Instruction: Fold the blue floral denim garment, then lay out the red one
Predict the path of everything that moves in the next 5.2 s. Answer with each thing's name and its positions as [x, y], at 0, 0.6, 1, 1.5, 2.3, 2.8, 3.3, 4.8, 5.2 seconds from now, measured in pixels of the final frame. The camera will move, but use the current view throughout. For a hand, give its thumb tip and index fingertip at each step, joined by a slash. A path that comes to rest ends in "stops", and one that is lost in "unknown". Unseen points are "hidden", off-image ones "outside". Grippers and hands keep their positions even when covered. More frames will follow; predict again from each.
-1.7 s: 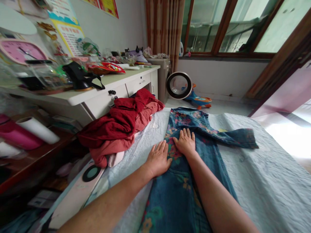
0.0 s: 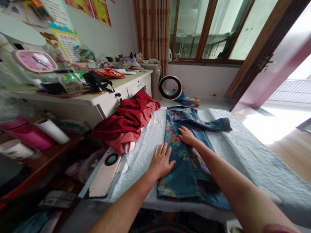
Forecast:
left hand: [175, 162]/[171, 148] [174, 162]/[172, 149] [174, 162]/[174, 150] [173, 161]/[176, 155] [173, 161]/[176, 155] [172, 161]/[176, 154] [172, 160]/[175, 153] [189, 151]/[185, 141] [189, 151]/[184, 140]
right hand: [179, 135]/[179, 130] [177, 156]/[174, 147] [187, 153]/[182, 142] [181, 153]/[181, 153] [185, 149]/[184, 142] [186, 150]/[182, 141] [182, 150]/[183, 141] [180, 134]/[177, 131] [181, 134]/[180, 128]

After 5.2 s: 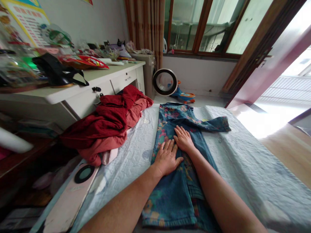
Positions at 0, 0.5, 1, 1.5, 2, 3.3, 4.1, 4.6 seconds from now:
left hand: [183, 158]/[178, 144] [183, 157]/[178, 144] [184, 158]/[178, 144] [183, 158]/[178, 145] [183, 158]/[178, 144] [174, 153]/[172, 142] [175, 123]/[172, 119] [182, 125]/[182, 119]
right hand: [175, 136]/[174, 129] [176, 130]/[174, 130] [172, 133]/[170, 128] [177, 129]/[174, 124] [171, 134]/[171, 127] [172, 133]/[175, 125] [178, 130]/[177, 125] [187, 128]/[189, 123]

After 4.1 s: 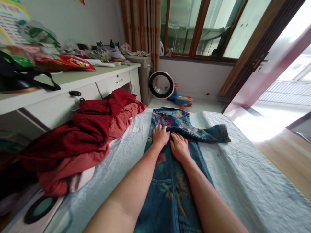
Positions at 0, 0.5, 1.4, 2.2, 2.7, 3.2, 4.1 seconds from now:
left hand: [169, 131]/[165, 127] [176, 135]/[176, 128] [172, 133]/[174, 129] [170, 136]/[175, 130] [169, 134]/[176, 130] [170, 136]/[177, 134] [172, 136]/[177, 134]
right hand: [172, 141]/[170, 134] [182, 138]/[184, 132] [180, 138]/[180, 135] [195, 127]/[196, 128] [202, 126]/[202, 130] [204, 134]/[213, 125] [184, 130]/[189, 129]

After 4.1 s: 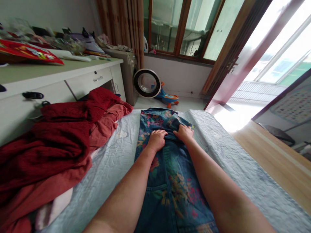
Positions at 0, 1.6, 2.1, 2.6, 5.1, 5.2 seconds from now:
right hand: [174, 131]/[179, 129] [196, 123]/[193, 121] [226, 142]/[225, 141] [215, 133]/[215, 136] [214, 135]/[217, 139] [217, 133]/[217, 136]

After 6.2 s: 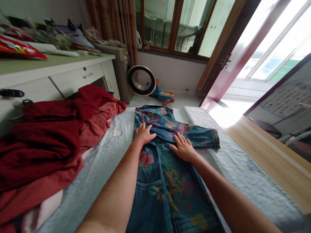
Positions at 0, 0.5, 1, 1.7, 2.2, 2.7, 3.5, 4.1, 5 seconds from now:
blue floral denim garment: [165, 159] [163, 158] [161, 156] [161, 155] [162, 155] [162, 155] [161, 155] [161, 154] [158, 156]
left hand: [155, 134]/[151, 125] [155, 134]/[150, 125] [155, 134]/[148, 124] [153, 132]/[149, 125] [163, 137]/[164, 133] [162, 137]/[163, 131] [161, 137]/[160, 130] [146, 127]/[149, 123] [148, 124]/[144, 120]
right hand: [170, 145]/[174, 136] [158, 128]/[156, 126] [168, 124]/[171, 120] [168, 125]/[166, 120] [171, 123]/[170, 121] [172, 119]/[169, 119] [161, 128]/[158, 122] [161, 125]/[162, 119] [154, 129]/[154, 123]

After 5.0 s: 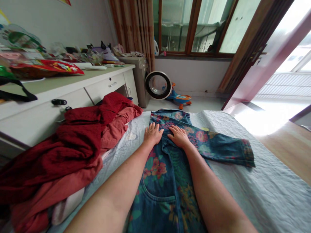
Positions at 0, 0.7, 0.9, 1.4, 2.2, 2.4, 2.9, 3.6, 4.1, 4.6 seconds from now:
left hand: [162, 130]/[159, 124] [164, 121]/[159, 120] [162, 119]/[159, 117] [163, 120]/[157, 114] [159, 119]/[159, 119] [159, 119]/[160, 118] [160, 122]/[159, 121] [163, 122]/[158, 115] [161, 125]/[160, 122] [159, 141]/[158, 131]

